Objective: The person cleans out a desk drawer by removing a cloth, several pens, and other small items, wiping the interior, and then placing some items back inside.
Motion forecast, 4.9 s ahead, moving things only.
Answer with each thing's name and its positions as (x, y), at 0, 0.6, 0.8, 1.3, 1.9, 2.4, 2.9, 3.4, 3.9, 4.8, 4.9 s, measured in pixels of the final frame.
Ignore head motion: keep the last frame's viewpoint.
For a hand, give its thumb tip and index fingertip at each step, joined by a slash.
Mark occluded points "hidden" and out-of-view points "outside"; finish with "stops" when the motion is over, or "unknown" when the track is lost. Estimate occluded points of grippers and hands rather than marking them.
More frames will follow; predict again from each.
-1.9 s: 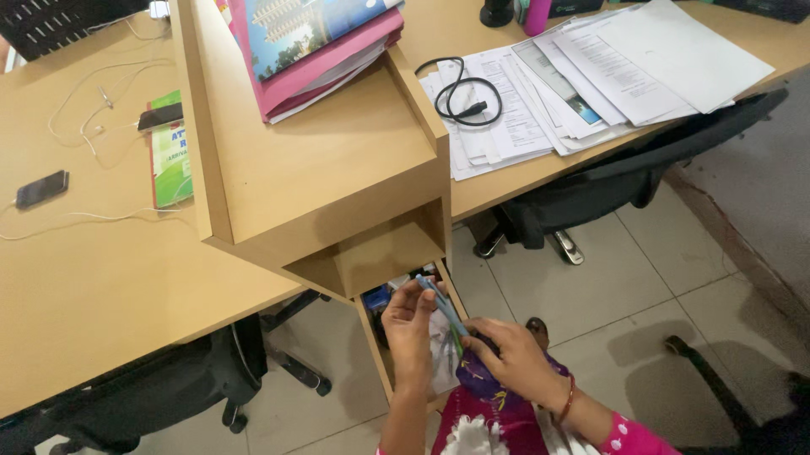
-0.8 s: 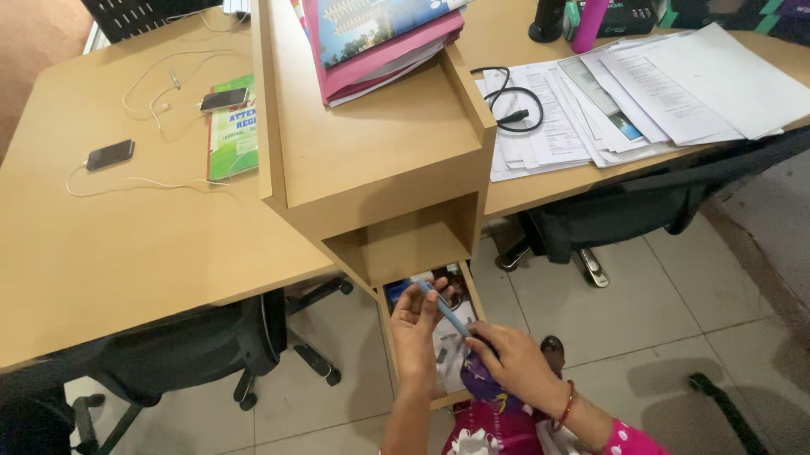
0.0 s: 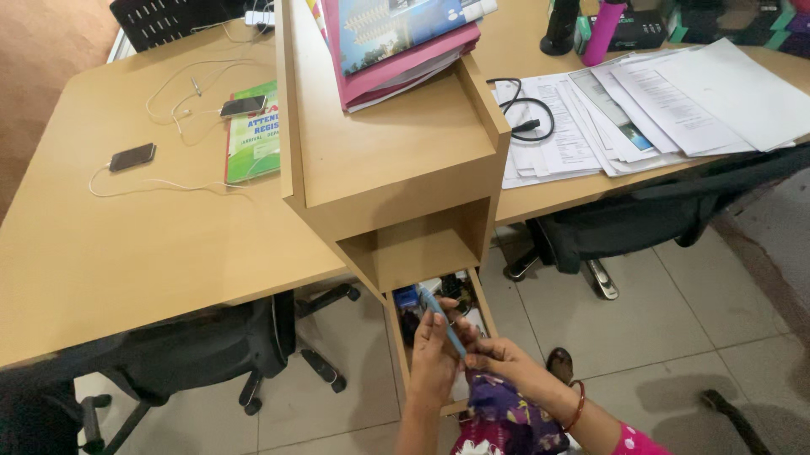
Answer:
purple floral cloth: (509, 412) (484, 368) (486, 368) (485, 368) (495, 357) (487, 366) (473, 358) (503, 380) (479, 369) (535, 363) (561, 326)
light blue pen: (443, 322) (440, 312) (446, 318) (424, 315) (433, 322) (422, 318) (422, 322) (442, 310) (436, 301) (411, 297) (399, 290)
left hand: (435, 319)/(451, 311) (447, 312)/(460, 304) (453, 316)/(466, 316) (420, 307)/(436, 305) (437, 310)/(449, 306) (429, 312)/(436, 315) (430, 318)/(441, 321) (453, 309)/(452, 305) (456, 306)/(454, 312) (422, 303)/(431, 291) (405, 305)/(418, 297)
right hand: (469, 355)/(461, 358) (477, 350)/(478, 319) (483, 347)/(474, 333) (473, 343)/(462, 339) (491, 340)/(496, 329) (489, 351)/(487, 344) (480, 374)/(484, 342) (485, 357)/(487, 346) (480, 355)/(477, 312) (515, 330)/(506, 333) (530, 297)/(522, 298)

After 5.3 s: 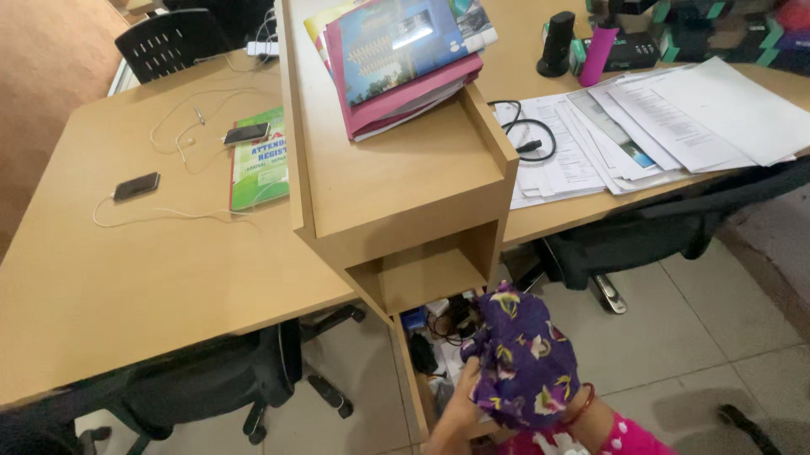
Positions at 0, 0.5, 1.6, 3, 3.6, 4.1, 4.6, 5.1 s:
purple floral cloth: (523, 358) (530, 341) (534, 353) (531, 352) (520, 350) (518, 352) (519, 355) (541, 353)
light blue pen: hidden hidden hidden (474, 309) hidden hidden hidden (502, 348)
left hand: (505, 386)/(491, 353) (494, 361)/(499, 359) (500, 370)/(493, 371) (473, 354)/(473, 343) (499, 375)/(496, 362) (480, 361)/(483, 353) (481, 369)/(481, 354) (488, 362)/(502, 370)
right hand: (501, 350)/(498, 351) (519, 325)/(516, 329) (516, 336)/(523, 340) (519, 339)/(527, 292) (514, 331)/(508, 316) (510, 355)/(504, 332) (510, 363)/(508, 333) (528, 365)/(518, 342)

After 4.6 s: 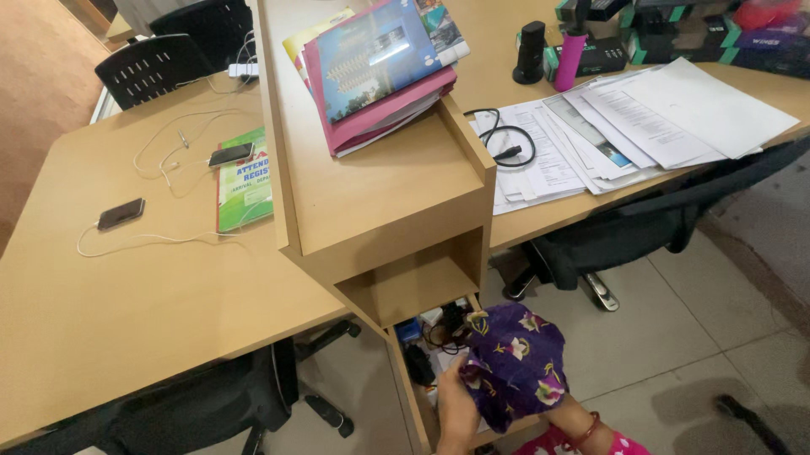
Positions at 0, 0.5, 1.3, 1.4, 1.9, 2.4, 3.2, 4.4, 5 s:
purple floral cloth: (515, 361) (537, 358) (494, 373) (497, 371) (538, 325) (520, 336) (527, 356) (525, 364) (567, 360)
light blue pen: hidden (498, 355) (453, 322) (456, 321) (413, 305) (436, 309) (472, 314) (477, 328) (474, 357)
left hand: (479, 378)/(478, 363) (484, 371)/(499, 378) (463, 323)/(459, 327) (465, 322)/(462, 324) (423, 301)/(428, 302) (496, 316)/(503, 309) (475, 306)/(481, 300) (488, 330)/(488, 334) (483, 370)/(475, 366)
right hand: (507, 370)/(503, 340) (525, 371)/(513, 348) (474, 354)/(470, 323) (474, 354)/(470, 323) (533, 305)/(547, 281) (559, 313)/(550, 284) (526, 358)/(513, 342) (536, 362)/(529, 345) (564, 359)/(568, 352)

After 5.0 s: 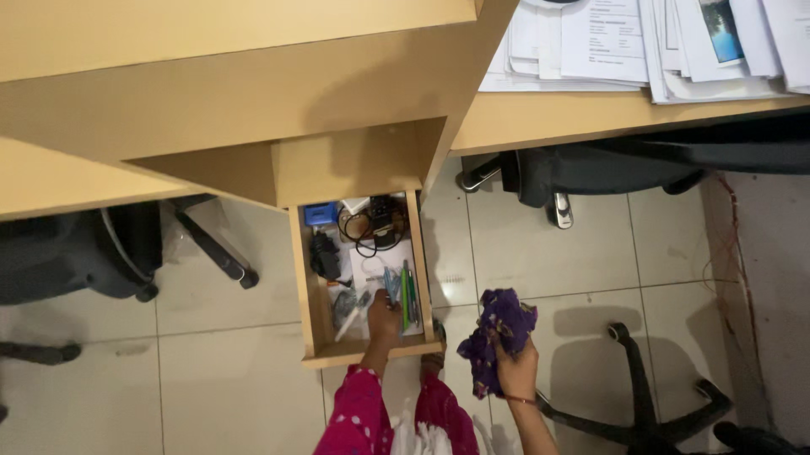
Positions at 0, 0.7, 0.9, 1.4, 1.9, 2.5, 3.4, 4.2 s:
purple floral cloth: (497, 336) (494, 341) (495, 341) (506, 337) (549, 308) (604, 108) (583, 118) (554, 180)
gray-blue pen: hidden hidden hidden hidden hidden (463, 66) hidden (520, 125)
left hand: (396, 303)/(388, 294) (403, 318)/(393, 302) (394, 311)/(387, 292) (403, 339)/(407, 326) (435, 304)/(440, 293) (530, 123)/(523, 91) (450, 17)/(445, 15) (548, 178)/(544, 158)
right hand: (493, 336)/(502, 326) (488, 340)/(496, 331) (490, 340)/(500, 333) (501, 332)/(510, 323) (547, 296)/(552, 287) (611, 142)/(651, 84) (571, 140)/(591, 108) (561, 194)/(554, 181)

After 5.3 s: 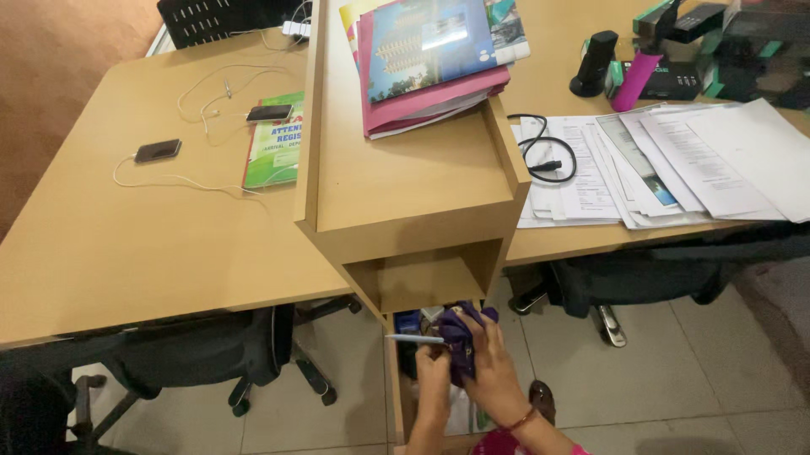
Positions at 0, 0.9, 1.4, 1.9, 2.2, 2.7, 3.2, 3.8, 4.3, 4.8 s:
purple floral cloth: (463, 336) (480, 398) (503, 422) (485, 411) (509, 422) (449, 393) (448, 411) (447, 405) (514, 371) (459, 374)
gray-blue pen: (420, 339) (433, 357) (444, 358) (450, 363) (426, 359) (416, 360) (406, 360) (403, 353) (381, 372) hidden
left hand: (448, 340)/(442, 333) (429, 347)/(410, 321) (437, 348)/(430, 321) (426, 353)/(418, 322) (401, 355)/(390, 324) (436, 366)/(432, 354) (416, 362)/(421, 358) (405, 359)/(412, 355) (352, 362)/(359, 353) (443, 380)/(442, 364)
right hand: (465, 362)/(465, 316) (467, 384)/(470, 376) (479, 378)/(459, 377) (502, 387)/(485, 377) (504, 392)/(485, 382) (462, 410)/(466, 378) (443, 403)/(441, 385) (451, 390)/(441, 387) (511, 356)/(506, 346) (457, 389)/(457, 374)

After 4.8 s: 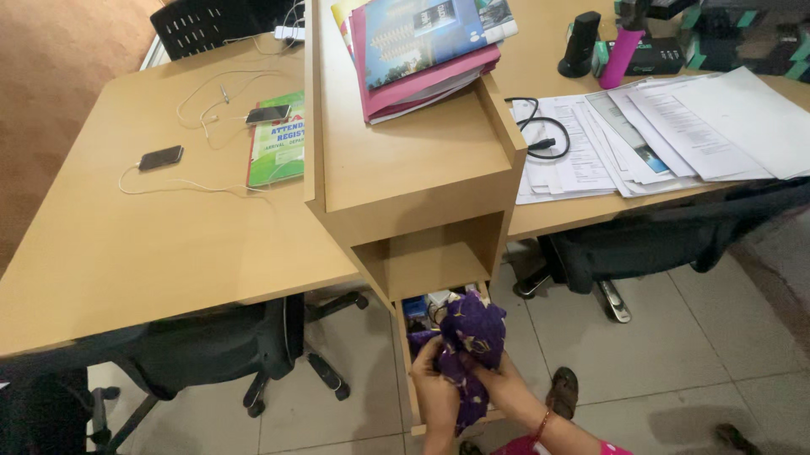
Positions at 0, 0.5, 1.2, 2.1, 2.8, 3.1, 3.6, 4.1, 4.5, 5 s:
purple floral cloth: (467, 348) (502, 323) (526, 309) (530, 315) (527, 309) (486, 353) (586, 302) (579, 320) (556, 345) (628, 293)
gray-blue pen: hidden hidden (505, 360) (515, 391) (502, 382) (508, 382) (518, 381) (540, 357) (561, 409) (582, 382)
left hand: (452, 352)/(449, 337) (483, 362)/(473, 342) (511, 374)/(510, 372) (509, 374)/(514, 388) (490, 381)/(505, 389) (481, 380)/(485, 385) (495, 398)/(502, 416) (522, 383)/(534, 387) (566, 419)/(564, 411) (566, 397)/(571, 419)
right hand: (466, 361)/(465, 348) (502, 337)/(503, 320) (533, 302)/(516, 304) (536, 300)/(515, 299) (539, 312)/(521, 312) (494, 357)/(491, 344) (590, 296)/(573, 296) (607, 315)/(597, 308) (571, 341)/(559, 332) (629, 295)/(616, 295)

